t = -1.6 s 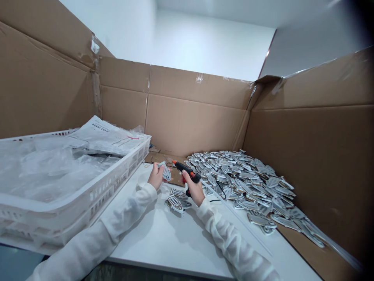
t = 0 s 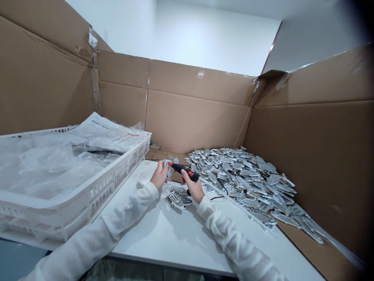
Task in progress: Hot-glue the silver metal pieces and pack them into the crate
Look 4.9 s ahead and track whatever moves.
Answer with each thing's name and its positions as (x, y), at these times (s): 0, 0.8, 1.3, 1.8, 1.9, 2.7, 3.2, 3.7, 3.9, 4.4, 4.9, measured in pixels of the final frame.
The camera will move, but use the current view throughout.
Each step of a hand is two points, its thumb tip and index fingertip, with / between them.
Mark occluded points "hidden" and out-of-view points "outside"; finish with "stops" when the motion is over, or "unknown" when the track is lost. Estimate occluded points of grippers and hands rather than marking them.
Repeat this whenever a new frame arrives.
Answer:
black and orange hot glue gun: (185, 171) (187, 171) (189, 167) (190, 166) (196, 165) (191, 169) (188, 172) (189, 171) (190, 171) (197, 167) (194, 165)
flat silver patterned piece: (168, 170) (167, 169) (169, 167) (172, 167) (177, 166) hidden hidden hidden hidden hidden hidden
left hand: (168, 165)/(168, 165) (168, 166)/(167, 166) (169, 167)/(164, 165) (173, 168)/(169, 166) (168, 161)/(167, 164) (154, 174)/(153, 176) (178, 185)/(174, 186) (175, 202)/(174, 201) (176, 197)/(174, 198) (180, 178)/(179, 181) (177, 176)/(172, 179)
right hand: (183, 171)/(184, 183) (183, 170)/(185, 179) (181, 171)/(178, 174) (181, 170)/(180, 173) (188, 166)/(188, 168) unknown

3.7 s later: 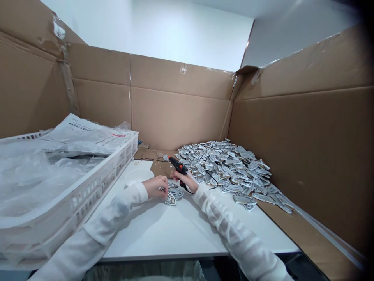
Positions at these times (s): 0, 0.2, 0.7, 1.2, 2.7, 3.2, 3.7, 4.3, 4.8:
black and orange hot glue gun: (178, 166) (179, 166) (186, 162) (182, 160) (183, 160) (176, 167) stops
flat silver patterned piece: hidden hidden (173, 171) (169, 173) (171, 170) (157, 163) stops
left hand: (167, 198)/(166, 198) (167, 193)/(165, 194) (170, 174)/(169, 177) (167, 173)/(162, 176) (169, 173)/(166, 178) (160, 161)/(157, 167) (162, 163)/(159, 168) stops
right hand: (173, 171)/(172, 175) (173, 171)/(172, 176) (176, 166)/(179, 166) (173, 167)/(174, 168) (173, 166)/(174, 167) (174, 167)/(173, 170) stops

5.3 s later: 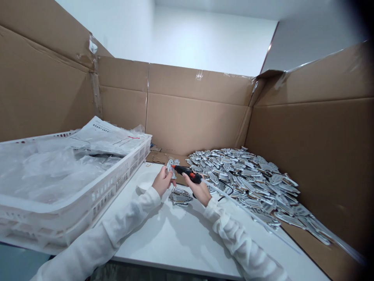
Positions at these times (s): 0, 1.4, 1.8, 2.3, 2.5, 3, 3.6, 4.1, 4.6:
black and orange hot glue gun: (188, 173) (200, 166) (195, 170) (186, 176) (186, 176) (187, 175) (187, 175) (187, 175) (202, 167)
flat silver patterned piece: (171, 169) (174, 177) (170, 174) (169, 175) (169, 175) (169, 175) (170, 175) (170, 175) (177, 174)
right hand: (184, 174)/(185, 181) (196, 166)/(193, 172) (192, 170)/(189, 176) (183, 176)/(185, 183) (183, 175)/(186, 184) (184, 175)/(187, 184) (184, 174)/(187, 183) (183, 175)/(186, 184) (194, 170)/(197, 170)

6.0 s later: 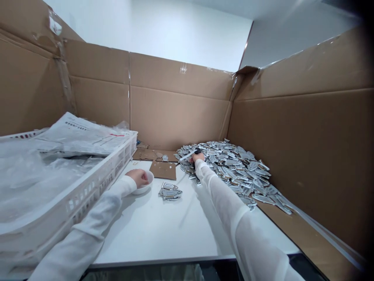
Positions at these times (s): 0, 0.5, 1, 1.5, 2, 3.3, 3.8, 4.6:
black and orange hot glue gun: (198, 153) (183, 168) (178, 182) (188, 166) (185, 167) (182, 169) stops
flat silver patterned piece: hidden hidden (170, 191) (173, 170) (170, 172) (159, 167) (161, 169) (162, 170)
left hand: (147, 184)/(145, 184) (147, 182)/(145, 181) (146, 182)/(144, 181) (165, 170)/(163, 171) (166, 171)/(163, 171) (166, 169)/(162, 171) (167, 171)/(165, 172) (167, 172)/(165, 172)
right hand: (191, 152)/(192, 153) (178, 176)/(180, 175) (176, 194)/(176, 187) (178, 172)/(183, 172) (177, 174)/(178, 172) (178, 170)/(176, 180) (176, 172)/(177, 183) (176, 172)/(181, 185)

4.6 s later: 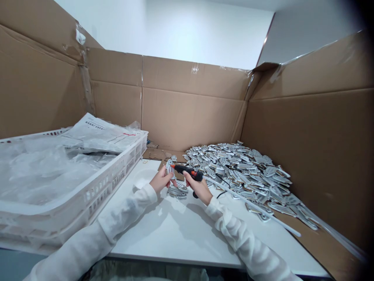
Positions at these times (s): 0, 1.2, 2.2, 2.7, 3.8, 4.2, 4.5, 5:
black and orange hot glue gun: (189, 172) (199, 166) (187, 176) (188, 175) (199, 165) (192, 169) (196, 166) (208, 156)
left hand: (176, 172)/(174, 171) (171, 169)/(168, 172) (172, 168)/(169, 168) (173, 168)/(169, 167) (173, 169)/(169, 170) (175, 170)/(168, 169) (173, 166)/(170, 168) (153, 185)/(152, 184)
right hand: (184, 173)/(189, 186) (196, 165)/(192, 174) (184, 176)/(185, 184) (184, 175)/(185, 184) (188, 170)/(187, 171) (183, 175)/(182, 177) (187, 172)/(187, 173) (199, 157)/(201, 157)

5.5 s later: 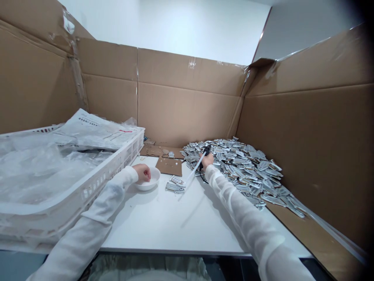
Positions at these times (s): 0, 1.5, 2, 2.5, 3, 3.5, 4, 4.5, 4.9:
black and orange hot glue gun: (207, 151) (183, 170) (189, 167) (189, 163) (191, 162) (192, 162) (189, 163) (187, 165) (184, 168)
flat silver patterned piece: hidden (173, 172) (173, 171) (172, 173) (175, 171) (175, 170) (174, 171) (165, 164) (166, 165)
left hand: (149, 182)/(149, 180) (166, 162)/(164, 166) (175, 167)/(170, 170) (176, 168)/(170, 170) (177, 170)/(176, 163) (178, 173)/(176, 170) (179, 174)/(175, 172) (171, 165)/(165, 165) (172, 166)/(165, 165)
right hand: (196, 154)/(198, 154) (180, 172)/(180, 173) (181, 170)/(180, 165) (179, 168)/(181, 175) (181, 168)/(183, 172) (181, 168)/(183, 171) (180, 170)/(184, 175) (181, 168)/(180, 174) (181, 168)/(178, 179)

